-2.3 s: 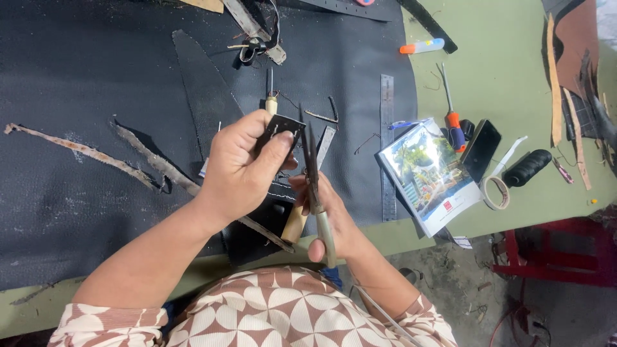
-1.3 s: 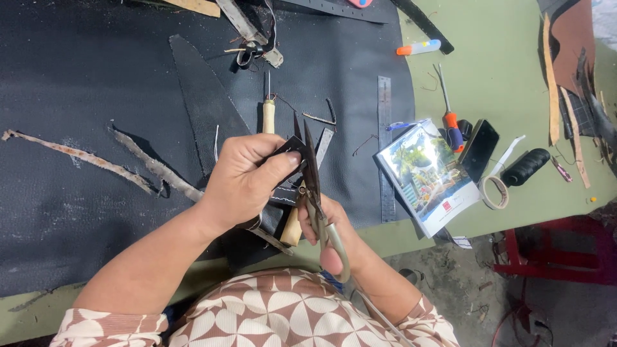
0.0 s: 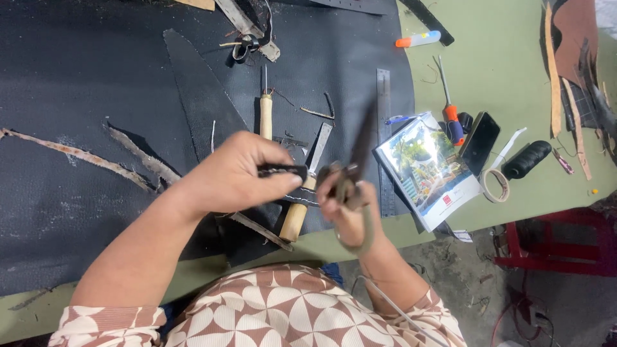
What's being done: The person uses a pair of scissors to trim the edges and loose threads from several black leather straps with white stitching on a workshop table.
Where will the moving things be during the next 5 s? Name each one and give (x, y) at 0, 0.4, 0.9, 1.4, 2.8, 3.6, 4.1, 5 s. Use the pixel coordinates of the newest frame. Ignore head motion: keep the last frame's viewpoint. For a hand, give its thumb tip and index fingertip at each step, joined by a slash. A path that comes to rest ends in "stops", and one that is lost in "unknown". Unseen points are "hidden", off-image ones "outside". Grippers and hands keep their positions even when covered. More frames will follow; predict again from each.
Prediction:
large metal scissors: (353, 175) (369, 176) (412, 173) (336, 181) (384, 174) (337, 147) (321, 154) (304, 181)
black leather strap with white stitching: (275, 183) (292, 194) (206, 131) (196, 125) (210, 125) (200, 121) (191, 114) (170, 105)
left hand: (295, 177)/(297, 192) (307, 207)/(308, 199) (55, 70)/(88, 30) (225, 139)/(208, 107) (177, 118)/(121, 54) (289, 192)/(288, 207) (257, 165)/(264, 144) (260, 115)/(257, 114)
right hand: (321, 209)/(312, 196) (324, 181)/(329, 176) (368, 180)/(372, 183) (303, 192)/(307, 192) (350, 199)/(353, 201) (295, 174)/(302, 168) (288, 174)/(289, 168) (298, 257)/(280, 178)

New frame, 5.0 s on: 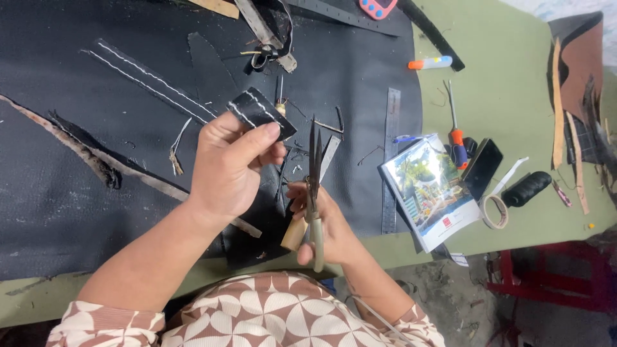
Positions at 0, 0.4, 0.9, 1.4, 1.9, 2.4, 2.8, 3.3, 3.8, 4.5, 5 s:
large metal scissors: (313, 193) (299, 198) (303, 189) (308, 195) (304, 192) (301, 194) (308, 193) (309, 196) (319, 193) (366, 175) (365, 179)
black leather strap with white stitching: (198, 111) (201, 118) (204, 119) (205, 121) (205, 115) (203, 111) (210, 117) (207, 114) (205, 116) (224, 123) (220, 124)
left hand: (281, 127)/(278, 126) (289, 144)/(286, 138) (294, 149)/(290, 143) (291, 151)/(289, 141) (288, 146)/(285, 140) (286, 142)/(282, 140) (294, 148)/(292, 148) (293, 152)/(291, 150) (287, 142)/(288, 139) (324, 204)/(319, 189) (316, 192)/(317, 193)
right hand: (302, 267)/(289, 187) (308, 269)/(277, 191) (302, 199)/(279, 200) (323, 254)/(292, 217) (318, 260)/(286, 208) (292, 267)/(283, 195) (328, 276)/(288, 194) (319, 247)/(294, 219) (293, 243)/(293, 190) (334, 181)/(344, 171) (326, 189)/(337, 177)

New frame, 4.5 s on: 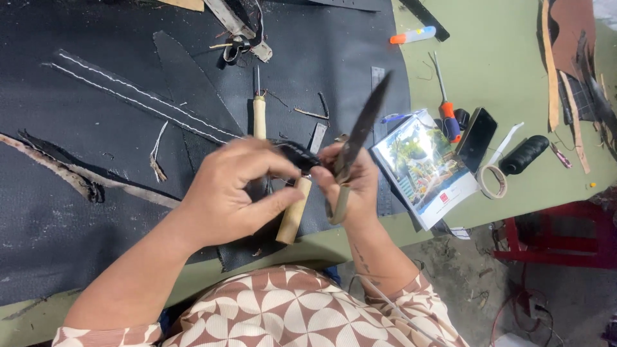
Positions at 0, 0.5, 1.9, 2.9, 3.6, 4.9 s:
large metal scissors: (347, 159) (347, 163) (289, 197) (289, 197) (308, 182) (464, 170)
black leather strap with white stitching: (188, 122) (188, 124) (148, 190) (148, 188) (149, 185) (279, 188)
left hand: (303, 195)/(296, 180) (296, 183)/(299, 184) (254, 148)/(259, 161) (261, 162)/(270, 173) (265, 154)/(278, 166) (262, 194)/(248, 210)
right hand: (315, 170)/(325, 158) (308, 178)/(319, 164) (318, 266)/(273, 206) (319, 264)/(270, 204) (284, 208)/(290, 182) (430, 159)/(430, 164)

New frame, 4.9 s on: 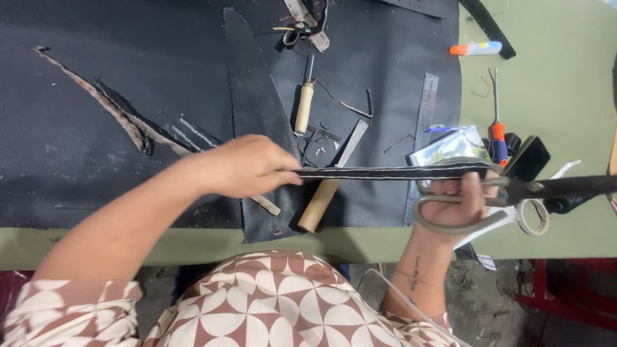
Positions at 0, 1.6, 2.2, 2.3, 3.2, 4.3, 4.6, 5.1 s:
large metal scissors: (511, 191) (426, 165) (413, 169) (416, 170) (389, 172) (338, 167) stops
black leather strap with white stitching: (313, 173) (209, 101) (209, 101) (209, 101) (230, 73) (223, 45) stops
right hand: (476, 173)/(474, 178) (401, 162)/(402, 171) (389, 170)/(392, 173) (391, 171)/(395, 174) (366, 174)/(372, 175) (325, 183)/(337, 173) stops

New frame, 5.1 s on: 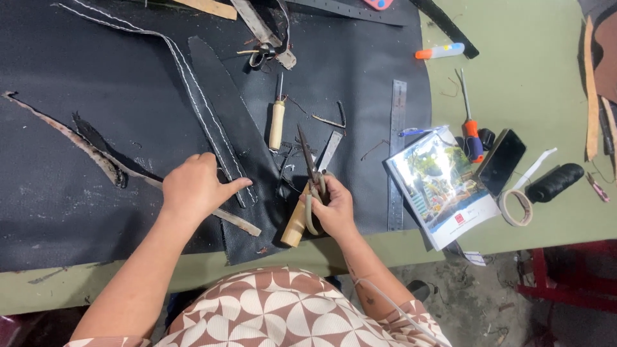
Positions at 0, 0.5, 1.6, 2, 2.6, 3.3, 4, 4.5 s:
large metal scissors: (313, 179) (315, 179) (314, 181) (316, 182) (302, 205) (364, 164) (340, 210) (377, 192)
black leather strap with white stitching: (186, 75) (194, 75) (183, 63) (180, 81) (185, 96) (228, 118) (232, 132) (160, 116)
left hand: (244, 185)/(212, 178) (235, 179)/(213, 170) (246, 118)/(245, 114) (239, 120)/(223, 62) (248, 137)/(242, 78) (299, 181)/(298, 165) (145, 51)/(167, 29) outside
right hand: (302, 195)/(313, 187) (301, 195)/(313, 189) (302, 196)/(314, 191) (309, 198)/(314, 194) (298, 249)/(278, 197) (318, 177)/(330, 164) (318, 219)/(321, 211) (357, 209)/(360, 195)

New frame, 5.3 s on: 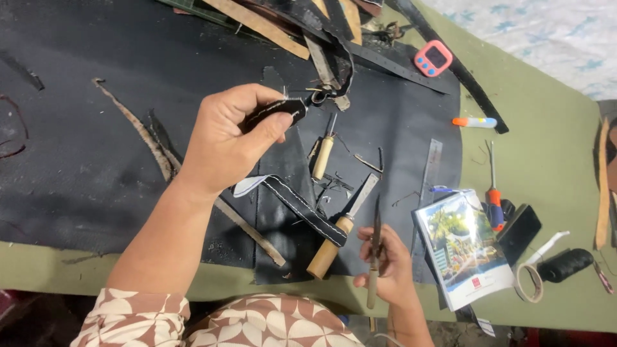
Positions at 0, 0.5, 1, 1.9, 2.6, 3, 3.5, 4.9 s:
large metal scissors: (374, 253) (366, 247) (365, 247) (364, 243) (365, 244) (418, 211) (502, 232) (559, 261)
black leather strap with white stitching: (253, 183) (282, 181) (287, 182) (290, 185) (295, 192) (282, 186) (345, 222) (336, 173)
left hand: (289, 115)/(290, 115) (288, 123)/(304, 127) (293, 123)/(306, 130) (294, 127)/(304, 132) (328, 150)/(333, 152) (363, 215)/(380, 187) (342, 236)/(365, 213) (240, 131)/(235, 104)
right hand: (360, 284)/(360, 234) (350, 281)/(352, 232) (350, 280)/(351, 231) (349, 279)/(352, 230) (348, 270)/(353, 229) (375, 227)/(383, 210) (435, 234)/(454, 223) (503, 246)/(516, 238)

